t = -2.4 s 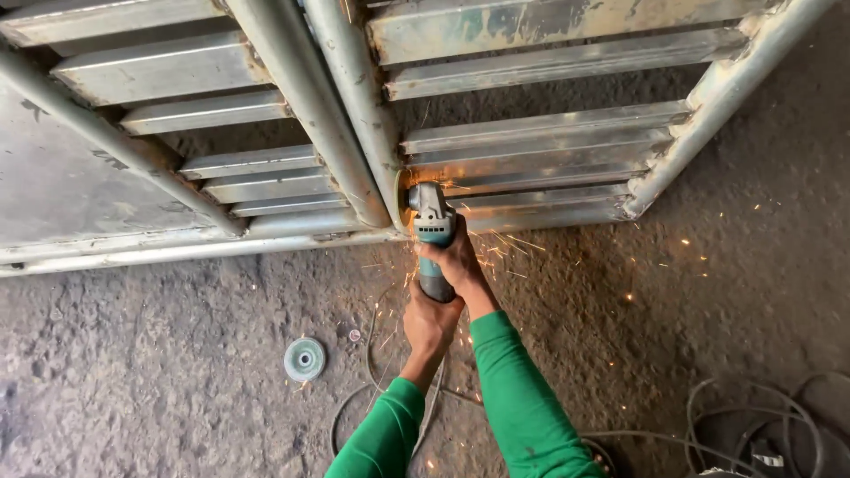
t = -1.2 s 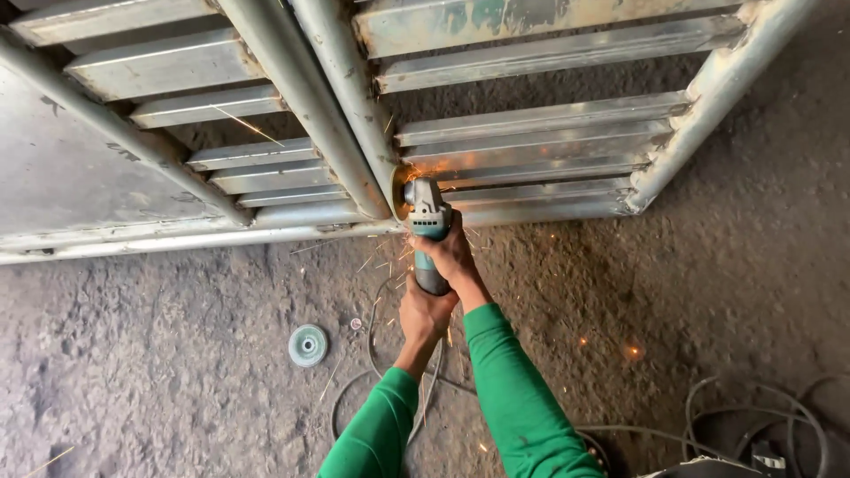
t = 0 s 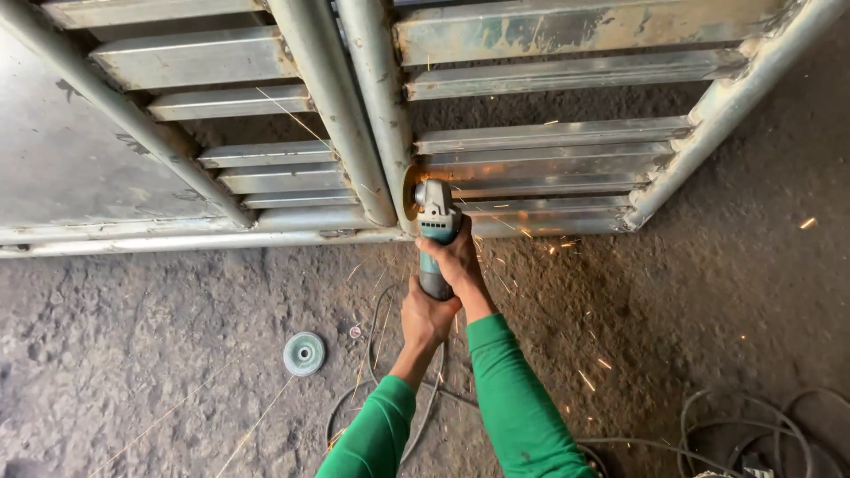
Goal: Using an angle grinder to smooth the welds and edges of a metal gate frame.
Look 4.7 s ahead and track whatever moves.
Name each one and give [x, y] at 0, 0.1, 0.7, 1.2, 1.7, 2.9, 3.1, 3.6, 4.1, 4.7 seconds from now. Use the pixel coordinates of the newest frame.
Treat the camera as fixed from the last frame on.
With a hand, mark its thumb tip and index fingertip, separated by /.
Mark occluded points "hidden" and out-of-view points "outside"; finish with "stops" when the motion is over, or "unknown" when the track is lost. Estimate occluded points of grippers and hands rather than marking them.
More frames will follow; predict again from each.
teal and silver angle grinder: [436, 231] [436, 234] [437, 229] [440, 237] [440, 246] [414, 232] [413, 235] [418, 240] [399, 237] [418, 232]
left hand: [460, 302]/[432, 289] [458, 305]/[432, 290] [459, 303]/[433, 289] [474, 306]/[446, 296] [462, 301]/[432, 290] [428, 290]/[406, 280] [429, 294]/[403, 280] [429, 300]/[415, 292] [435, 299]/[418, 279] [438, 297]/[420, 272]
right hand: [414, 246]/[447, 221] [415, 247]/[448, 223] [413, 243]/[447, 220] [420, 250]/[450, 225] [414, 244]/[445, 219] [393, 235]/[444, 218] [393, 242]/[443, 222] [392, 245]/[444, 219] [376, 247]/[426, 212] [395, 243]/[447, 213]

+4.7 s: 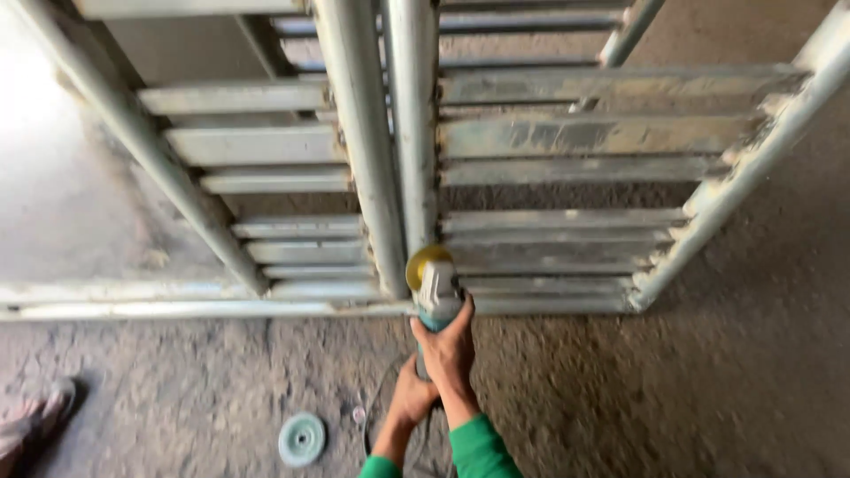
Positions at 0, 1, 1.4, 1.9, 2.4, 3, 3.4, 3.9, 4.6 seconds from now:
teal and silver angle grinder: [434, 313] [436, 307] [452, 303] [455, 296] [459, 293] [460, 298] [459, 300] [464, 299] [455, 295]
left hand: [453, 382]/[432, 354] [455, 374]/[436, 360] [480, 364]/[447, 354] [482, 362]/[446, 343] [486, 361]/[449, 345] [486, 364]/[455, 360] [488, 368]/[453, 354] [491, 372]/[454, 356] [482, 366]/[445, 351]
right hand: [415, 324]/[465, 296] [422, 319]/[462, 288] [440, 305]/[462, 282] [437, 300]/[460, 274] [439, 295]/[461, 269] [446, 302]/[462, 277] [439, 304]/[462, 277] [442, 304]/[463, 278] [434, 301]/[458, 276]

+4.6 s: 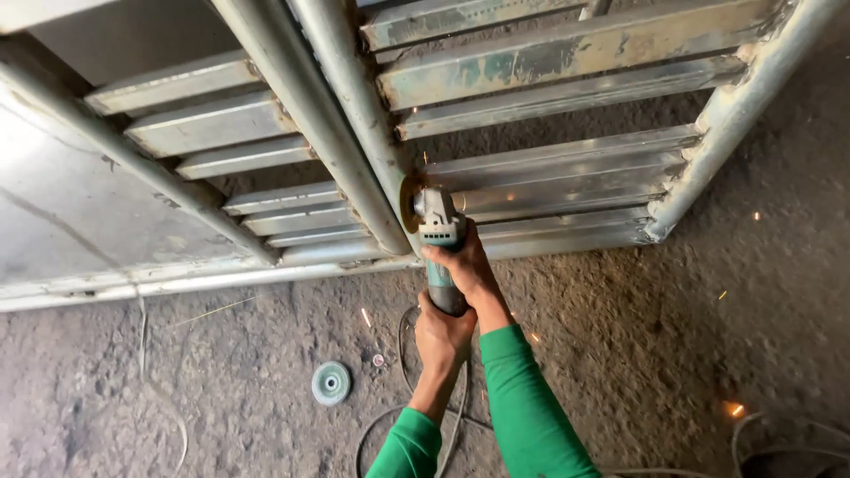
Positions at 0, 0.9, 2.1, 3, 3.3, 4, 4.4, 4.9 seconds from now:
teal and silver angle grinder: [440, 244] [435, 250] [439, 248] [437, 253] [444, 241] [445, 271] [447, 262] [448, 254]
left hand: [471, 310]/[438, 298] [467, 308]/[440, 306] [469, 314]/[438, 302] [471, 315]/[439, 304] [479, 309]/[447, 299] [482, 334]/[450, 324] [475, 322]/[444, 314] [478, 320]/[448, 310]
right hand: [414, 254]/[444, 224] [422, 257]/[444, 232] [413, 252]/[445, 226] [419, 258]/[445, 231] [422, 255]/[446, 224] [427, 275]/[453, 250] [421, 265]/[449, 240] [431, 261]/[455, 237]

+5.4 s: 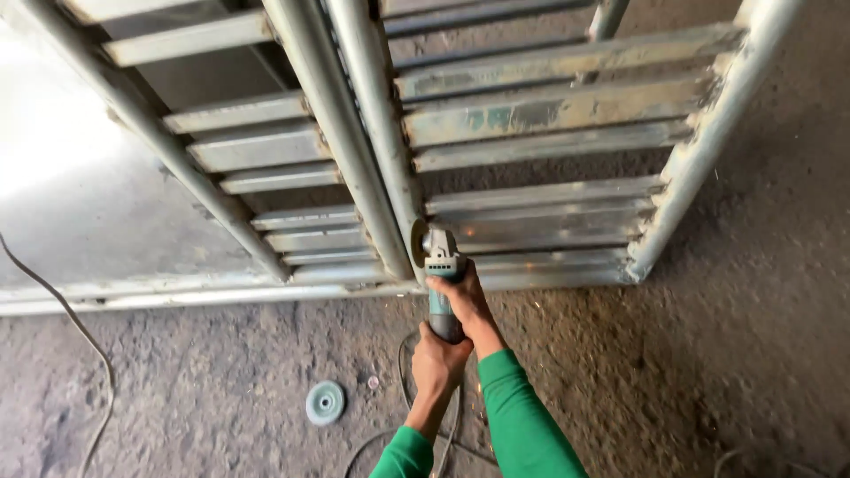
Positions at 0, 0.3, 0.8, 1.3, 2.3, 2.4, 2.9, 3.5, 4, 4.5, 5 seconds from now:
teal and silver angle grinder: [442, 274] [435, 233] [432, 227] [432, 236] [428, 234] [427, 229] [432, 232] [432, 227] [432, 226] [436, 232] [439, 234]
left hand: [465, 336]/[438, 334] [458, 305]/[428, 291] [460, 301]/[429, 288] [454, 304]/[423, 287] [456, 305]/[427, 291] [454, 304]/[427, 290] [460, 301]/[430, 289] [461, 296]/[430, 282] [463, 305]/[432, 291] [463, 308]/[429, 296] [470, 301]/[436, 292]
right hand: [424, 278]/[447, 259] [412, 236]/[443, 216] [408, 230]/[443, 213] [406, 231]/[440, 216] [406, 234]/[439, 217] [405, 234]/[439, 216] [409, 234]/[439, 215] [409, 226]/[439, 206] [411, 231]/[442, 215] stops

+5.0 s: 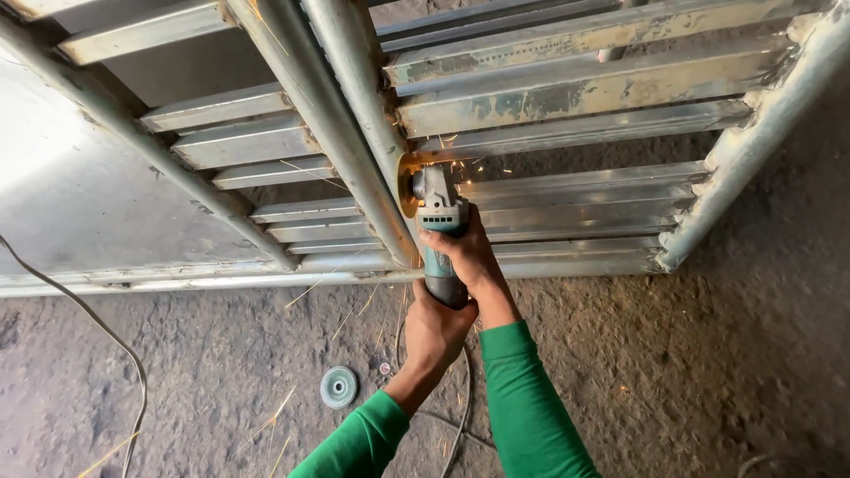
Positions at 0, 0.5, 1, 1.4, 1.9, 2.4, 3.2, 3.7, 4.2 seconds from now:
teal and silver angle grinder: [440, 228] [441, 221] [434, 215] [437, 219] [436, 218] [438, 222] [434, 223] [436, 220] [431, 206]
right hand: [411, 233]/[441, 206] [409, 222]/[440, 196] [407, 219]/[442, 193] [401, 224]/[436, 198] [397, 222]/[432, 197] [398, 226]/[435, 204] [402, 226]/[439, 204] [407, 221]/[443, 196] [404, 215]/[442, 188]

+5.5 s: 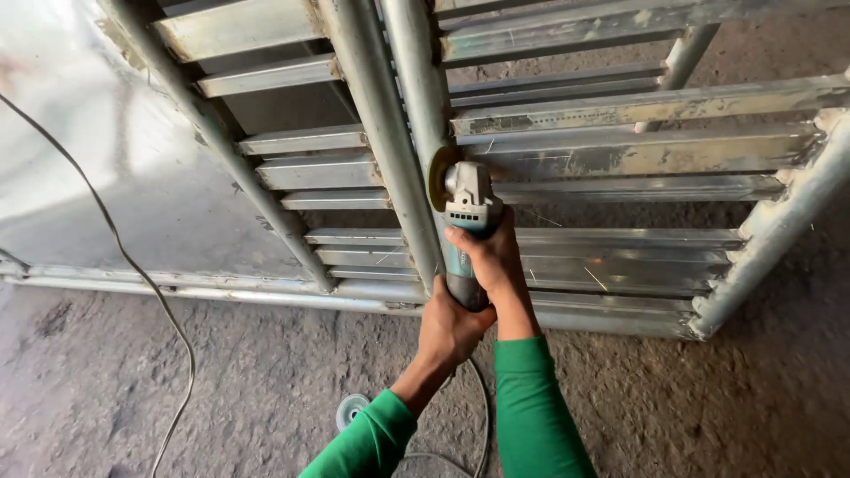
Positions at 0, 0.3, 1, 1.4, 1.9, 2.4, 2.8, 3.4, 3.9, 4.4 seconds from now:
teal and silver angle grinder: [466, 226] [468, 235] [467, 223] [473, 222] [472, 221] [469, 236] [471, 241] [474, 241] [477, 237] [477, 230]
left hand: [494, 309]/[461, 289] [493, 316]/[462, 298] [493, 309]/[461, 288] [497, 309]/[465, 291] [494, 307]/[464, 290] [506, 334]/[467, 312] [497, 330]/[466, 310] [510, 313]/[477, 303] [518, 305]/[478, 292] [521, 302]/[483, 293]
right hand: [437, 228]/[481, 206] [441, 235]/[483, 215] [440, 226]/[478, 205] [436, 223]/[473, 204] [436, 222]/[472, 204] [447, 243]/[483, 227] [443, 243]/[480, 224] [462, 246]/[481, 220] [465, 241]/[482, 212] [464, 236]/[476, 207]

